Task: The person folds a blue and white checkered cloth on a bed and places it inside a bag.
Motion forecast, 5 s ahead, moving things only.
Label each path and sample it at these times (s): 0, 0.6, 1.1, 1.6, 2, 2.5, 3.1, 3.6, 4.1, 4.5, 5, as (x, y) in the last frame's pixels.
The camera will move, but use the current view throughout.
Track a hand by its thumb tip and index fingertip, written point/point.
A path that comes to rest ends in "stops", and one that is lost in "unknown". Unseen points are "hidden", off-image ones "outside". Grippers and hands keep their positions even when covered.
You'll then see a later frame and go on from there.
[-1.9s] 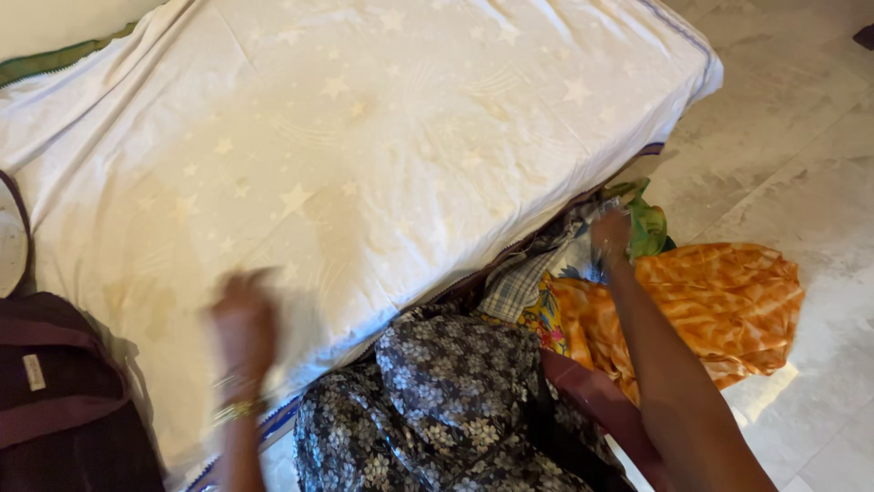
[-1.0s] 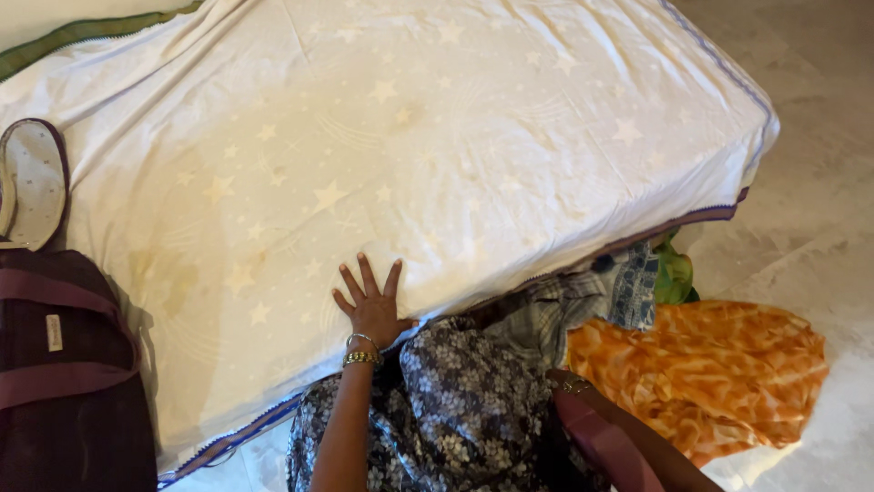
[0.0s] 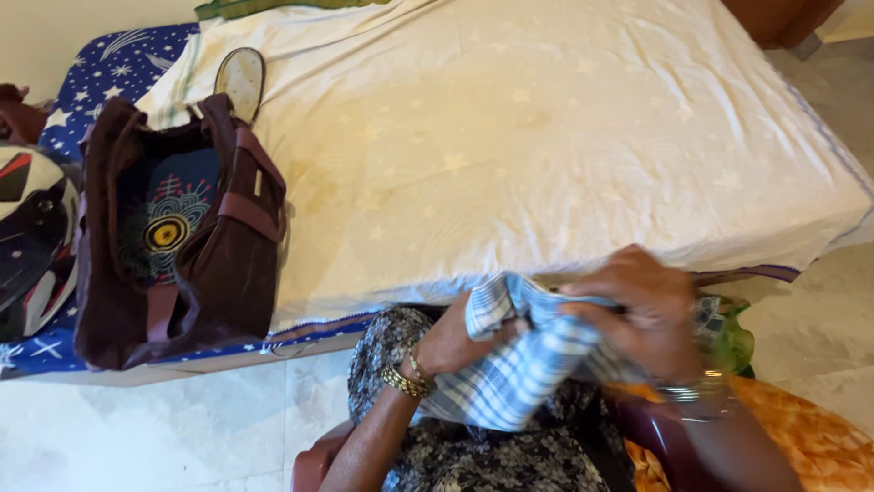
blue and white checkered cloth: (516, 353) (297, 381) (452, 104) (450, 187) (471, 204) (466, 194) (452, 231) (459, 209) outside (456, 146) (455, 167)
left hand: (516, 334)/(517, 304) (127, 285)/(79, 283) (231, 218)/(247, 195) (394, 233)/(386, 209) (354, 184)/(344, 164) (369, 181)/(371, 171) (367, 386)/(358, 345) (299, 214)/(298, 204) (219, 63)/(214, 41) (331, 246)/(339, 217) (415, 239)/(402, 220)
right hand: (561, 307)/(566, 287) (544, 330)/(534, 313) (683, 97)/(675, 89) (494, 222)/(490, 199) (508, 171)/(518, 151) (506, 153)/(504, 121) (629, 224)/(612, 211) (630, 132)/(624, 120) outside (614, 198)/(615, 181) (551, 213)/(548, 212)

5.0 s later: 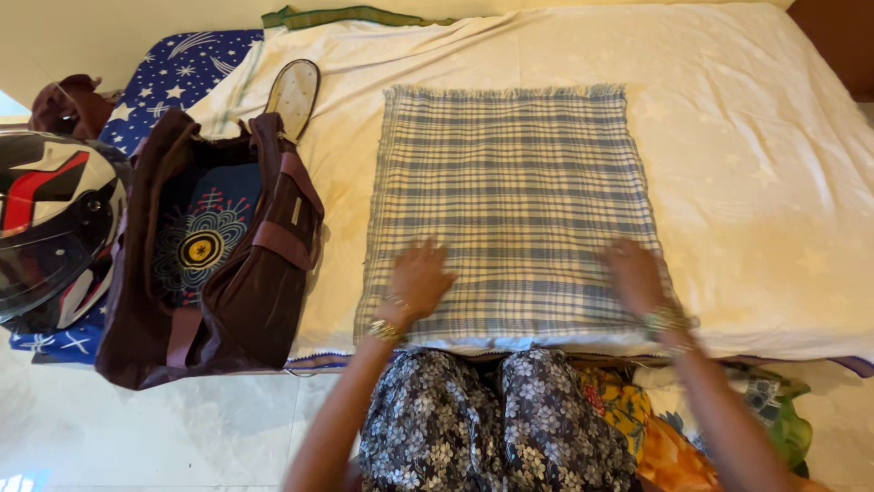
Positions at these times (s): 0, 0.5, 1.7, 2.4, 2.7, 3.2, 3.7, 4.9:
left hand: (454, 277)/(441, 251) (405, 270)/(393, 243) (386, 290)/(383, 269) (383, 289)/(381, 272) (382, 291)/(380, 272) (384, 284)/(383, 266) (382, 286)/(382, 269) (377, 284)/(378, 272)
right hand: (606, 267)/(603, 266) (562, 266)/(574, 242) (649, 211)/(682, 199) (445, 271)/(441, 242) (445, 200)/(448, 177) (456, 222)/(462, 198) (526, 288)/(535, 261) (496, 252)/(497, 227)

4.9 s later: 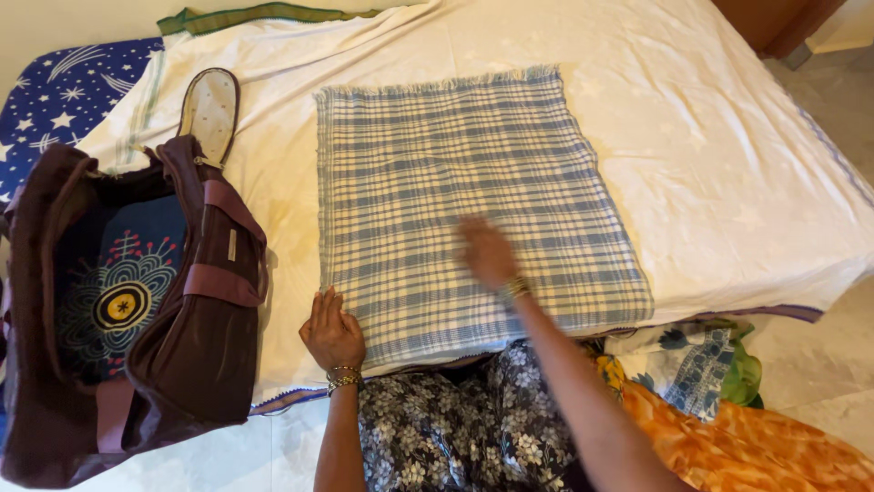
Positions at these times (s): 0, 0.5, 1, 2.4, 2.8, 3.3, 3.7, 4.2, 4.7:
left hand: (340, 310)/(339, 296) (342, 310)/(340, 296) (345, 308)/(340, 291) (459, 317)/(437, 287) (375, 334)/(362, 304) (438, 293)/(422, 273) (386, 290)/(369, 263) (365, 323)/(345, 299) (332, 368)/(299, 366)
right hand: (461, 255)/(458, 230) (578, 247)/(597, 227) (376, 291)/(388, 256) (476, 299)/(498, 266) (581, 275)/(591, 248) (544, 270)/(553, 258) (555, 263)/(560, 231) (624, 280)/(640, 253) (696, 288)/(689, 285)

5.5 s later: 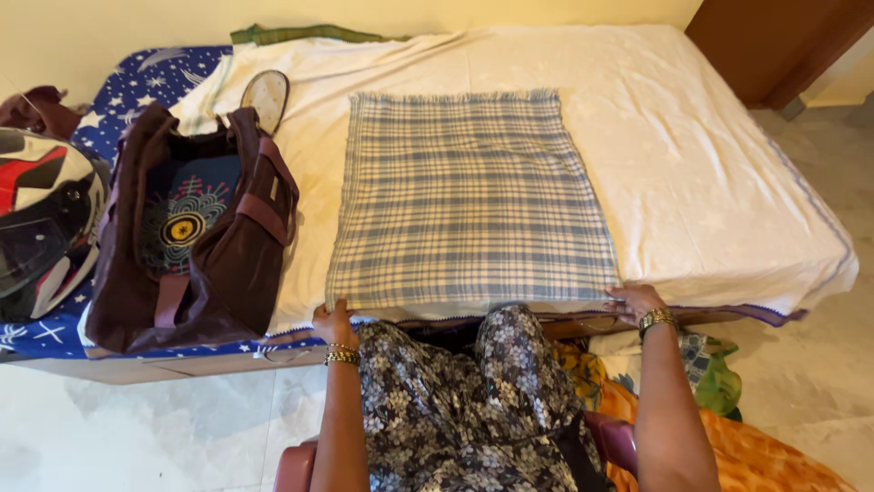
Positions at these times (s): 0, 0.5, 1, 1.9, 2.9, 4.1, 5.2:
blue and white checkered cloth: (467, 194) (478, 189) (476, 223) (475, 211) stops
left hand: (341, 295)/(333, 297) (319, 271)/(313, 272) (343, 321)/(296, 311) (382, 197)/(364, 179) (477, 154)/(461, 125) (376, 117)/(365, 101) (363, 128)/(343, 121)
right hand: (608, 288)/(610, 293) (676, 250)/(677, 250) (622, 310)/(624, 316) (553, 181)/(561, 163) (547, 103)/(558, 94) (549, 98)/(560, 88) (576, 104)/(604, 106)

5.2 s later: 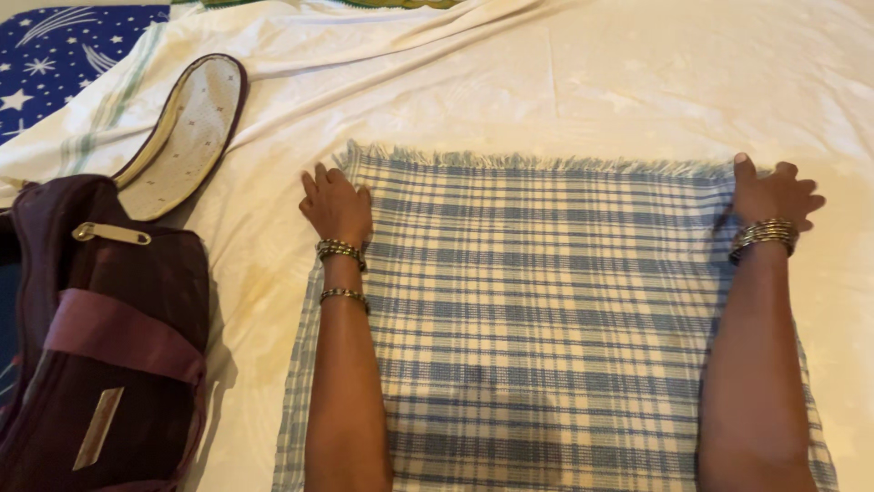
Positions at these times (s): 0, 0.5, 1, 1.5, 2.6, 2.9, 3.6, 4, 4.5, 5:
blue and white checkered cloth: (546, 342) (541, 338) (533, 352) (533, 352) (533, 352) (533, 352) (533, 352) (520, 330) (541, 344) (552, 404)
left hand: (364, 186)/(330, 173) (350, 183)/(330, 162) (360, 175)/(331, 156) (482, 211)/(471, 173) (336, 402)/(312, 360) (340, 460)/(313, 416) outside outside outside outside
right hand: (736, 164)/(785, 168) (695, 202)/(745, 152) (745, 159)/(772, 150) (541, 202)/(540, 170) (708, 387)/(743, 351) (714, 456)/(761, 420) outside outside outside outside

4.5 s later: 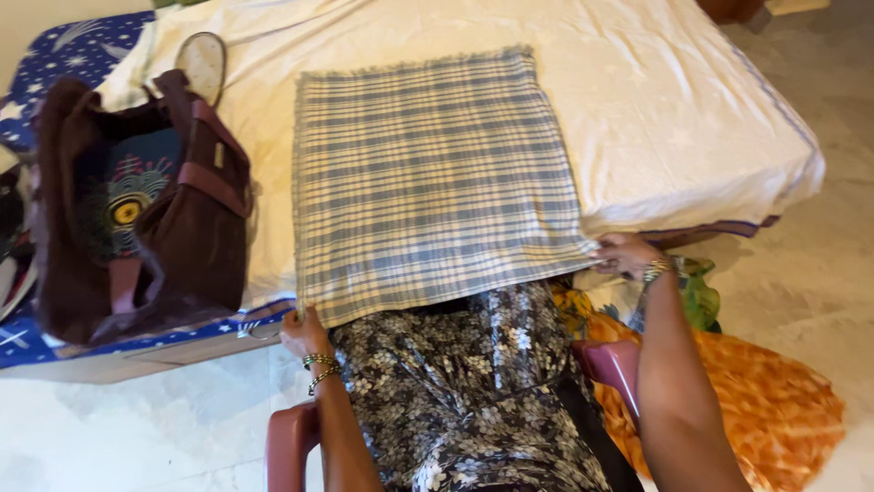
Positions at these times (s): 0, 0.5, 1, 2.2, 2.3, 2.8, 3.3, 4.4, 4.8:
blue and white checkered cloth: (434, 184) (431, 191) (436, 199) (444, 230) (442, 225) (443, 183) (433, 168) (449, 201) (458, 197)
left hand: (308, 304)/(303, 315) (285, 299)/(277, 303) (271, 302)/(267, 304) (273, 350)/(267, 339) (274, 335)/(270, 321) (267, 152)/(270, 149) (351, 193)/(339, 174) (336, 166)/(333, 161) (324, 137)/(321, 129)
right hand: (594, 249)/(592, 244) (636, 224)/(639, 208) (668, 221)/(677, 215) (687, 245)/(687, 235) (681, 237)/(681, 227) (621, 115)/(620, 105) (545, 157)/(555, 145) (539, 125)/(530, 105) (548, 101)/(544, 95)

